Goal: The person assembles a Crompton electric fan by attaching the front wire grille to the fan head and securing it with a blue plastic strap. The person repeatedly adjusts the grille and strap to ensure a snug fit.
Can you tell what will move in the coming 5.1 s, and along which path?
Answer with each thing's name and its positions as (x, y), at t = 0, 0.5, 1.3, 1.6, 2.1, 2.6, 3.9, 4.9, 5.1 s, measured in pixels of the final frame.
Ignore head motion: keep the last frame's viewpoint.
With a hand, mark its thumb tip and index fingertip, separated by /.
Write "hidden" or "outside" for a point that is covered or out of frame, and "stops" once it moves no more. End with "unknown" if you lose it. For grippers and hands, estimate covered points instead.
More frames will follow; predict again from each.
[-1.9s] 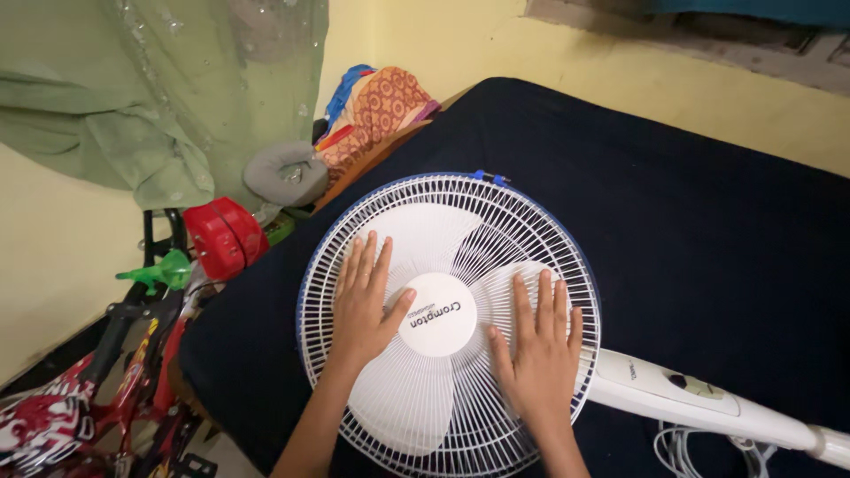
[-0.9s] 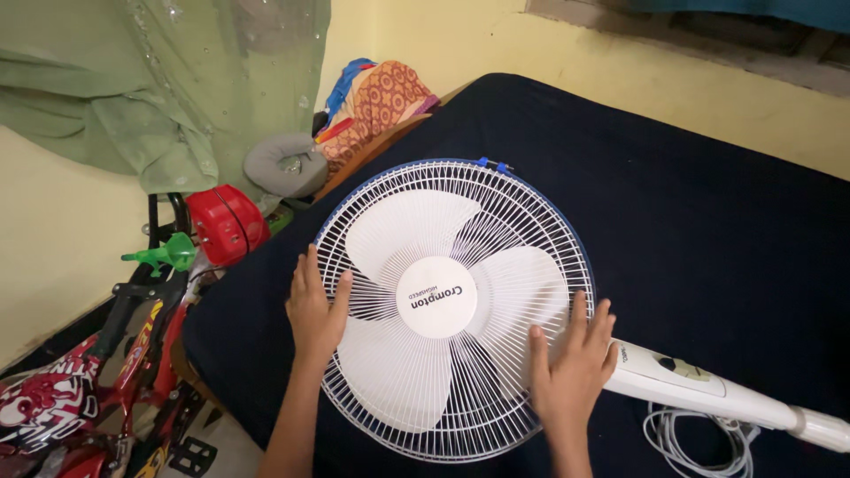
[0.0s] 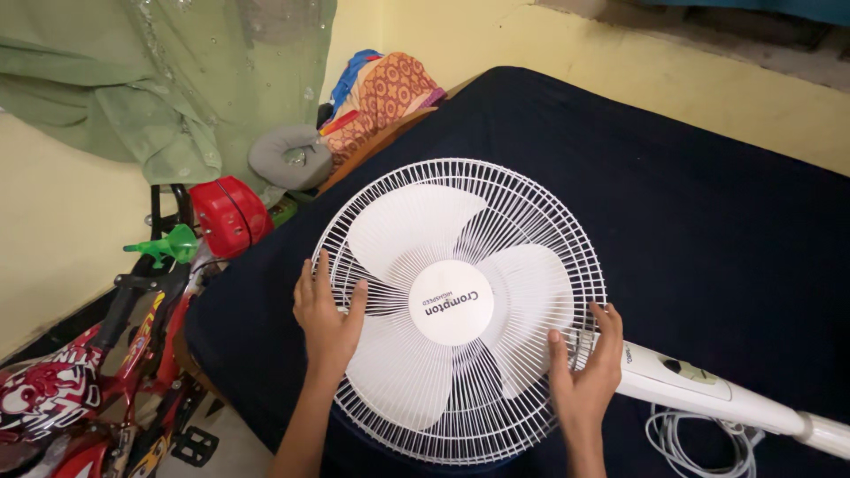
blue plastic ring strap: (452, 328) (452, 328) (452, 328) (452, 328) (452, 328) (459, 337) (473, 284) (468, 301) (467, 306)
left hand: (364, 286)/(322, 253) (360, 291)/(321, 260) (351, 278)/(316, 249) (347, 283)/(313, 253) (306, 283)/(305, 272) (301, 298)/(326, 325) (307, 280)/(309, 267) (301, 282)/(302, 269) (298, 289)/(299, 274)
right hand: (555, 329)/(596, 306) (550, 333)/(594, 310) (559, 329)/(606, 302) (554, 333)/(603, 305) (581, 346)/(622, 323) (595, 370)/(594, 363) (610, 360)/(615, 345) (617, 354)/(619, 334) (620, 360)/(622, 342)

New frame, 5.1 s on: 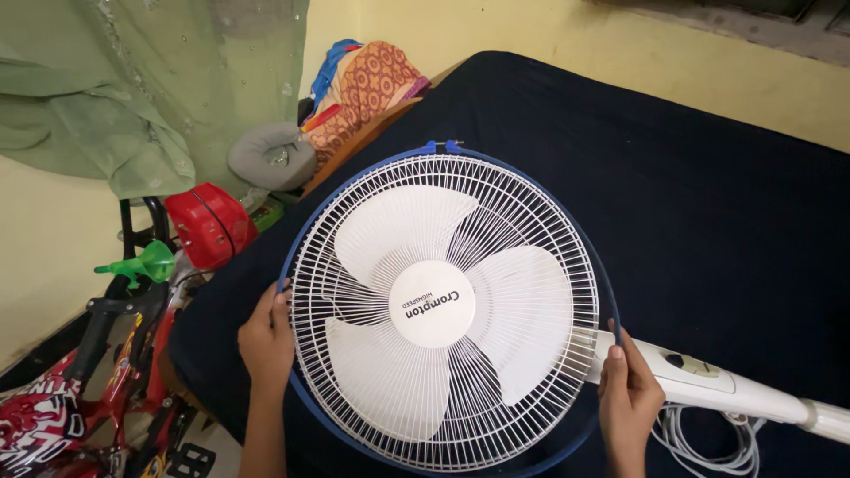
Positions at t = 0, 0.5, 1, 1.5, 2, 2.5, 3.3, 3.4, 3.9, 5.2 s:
blue plastic ring strap: (449, 313) (446, 308) (444, 306) (443, 309) (435, 336) (441, 320) (438, 308) (436, 305) (440, 297) (439, 289)
left hand: (280, 294)/(281, 278) (283, 289)/(288, 281) (287, 288)/(288, 281) (288, 278)/(300, 281) (287, 289)/(301, 293) (288, 289)/(300, 284) (296, 226)/(312, 223) (309, 210)/(320, 209) (341, 173)/(342, 186) (350, 174)/(357, 174)
right hand: (614, 347)/(615, 328) (604, 337)/(605, 319) (601, 336)/(593, 322) (606, 326)/(587, 326) (603, 348)/(592, 340) (601, 347)/(590, 337) (596, 267)/(581, 261) (585, 256)/(572, 248) (550, 191)/(569, 186) (547, 178)/(537, 171)

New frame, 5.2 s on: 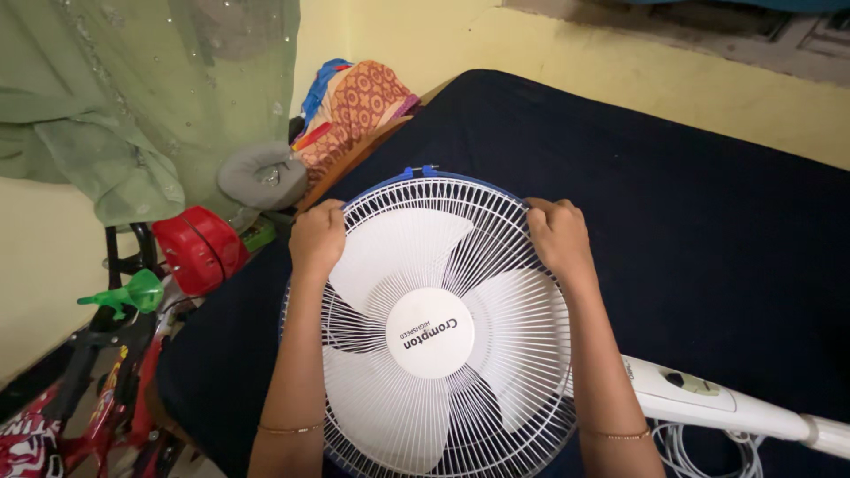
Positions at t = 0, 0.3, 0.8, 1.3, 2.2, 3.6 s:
white wire front fan grille: (432, 332) (433, 333) (420, 339) (419, 357) (431, 402) (428, 306)
blue plastic ring strap: (430, 331) (430, 330) (416, 343) (419, 356) (434, 392) (661, 396)
left hand: (334, 206)/(342, 204) (333, 210)/(338, 208) (332, 214)/(344, 200) (330, 225)/(320, 236) (285, 346)/(297, 367) (242, 364)/(260, 399)
right hand: (538, 208)/(527, 199) (537, 207)/(525, 198) (541, 217)/(531, 199) (518, 230)/(526, 218) (552, 289)/(541, 306) (819, 445)/(780, 438)

